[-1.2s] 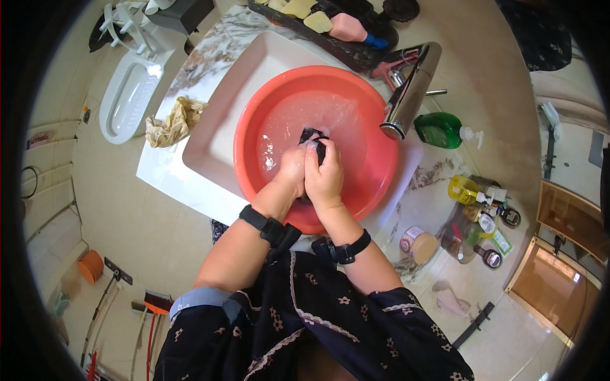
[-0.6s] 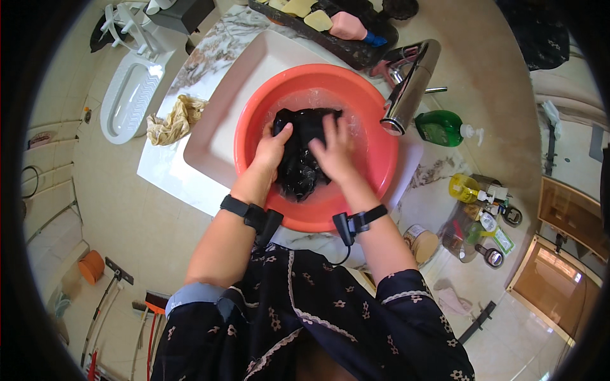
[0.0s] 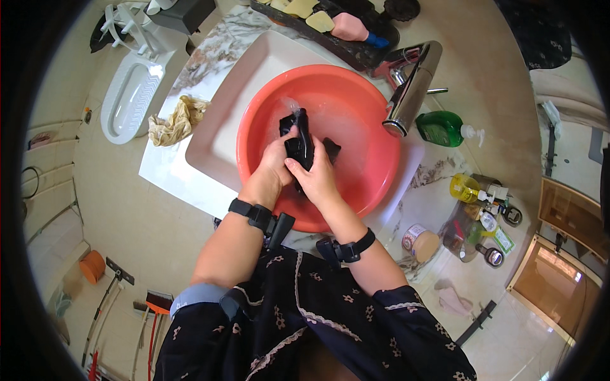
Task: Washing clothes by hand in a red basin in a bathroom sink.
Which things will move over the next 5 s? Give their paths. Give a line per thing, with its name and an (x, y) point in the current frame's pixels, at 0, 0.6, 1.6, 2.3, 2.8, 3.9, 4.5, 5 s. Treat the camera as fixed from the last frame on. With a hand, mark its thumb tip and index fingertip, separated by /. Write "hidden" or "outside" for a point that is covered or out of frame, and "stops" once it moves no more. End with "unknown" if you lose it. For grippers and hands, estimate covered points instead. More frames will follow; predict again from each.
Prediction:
black garment: (300, 146) (319, 163) (299, 154) (322, 151) (316, 161) (306, 171) (308, 154) (295, 159)
left hand: (293, 125)/(303, 132) (309, 133)/(320, 140) (295, 127)/(300, 130) (301, 126)/(307, 121) (304, 145)/(298, 129) (301, 145)/(315, 151) (292, 141)/(284, 130) (300, 132)/(301, 138)
right hand: (289, 157)/(310, 130) (328, 129)/(319, 136) (295, 169)/(303, 143) (341, 135)/(344, 137) (313, 152)/(317, 127) (300, 155)/(306, 157) (298, 169)/(309, 131) (295, 163)/(298, 140)

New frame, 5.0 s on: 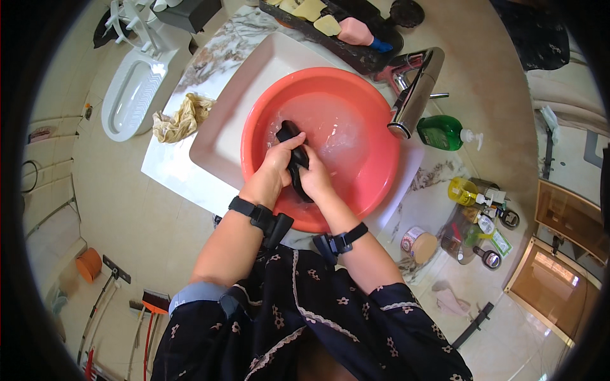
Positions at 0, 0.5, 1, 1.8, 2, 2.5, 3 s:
black garment: (297, 160) (308, 164) (311, 153) (309, 160) (308, 160) (313, 158) (320, 150)
pale yellow cloth: (181, 119) (181, 119) (181, 119) (320, 134) (319, 129) (339, 130) hidden
left hand: (303, 133)/(303, 139) (308, 131)/(315, 143) (209, 117)/(201, 94) (301, 159)/(310, 130) (296, 157)/(306, 131) (322, 135)/(316, 138) (327, 148)/(329, 126)
right hand: (297, 163)/(301, 140) (309, 165)/(315, 154) (335, 185)/(335, 161) (312, 166)/(317, 133) (314, 162)/(315, 134) (314, 138)/(315, 123) (317, 158)/(339, 125)

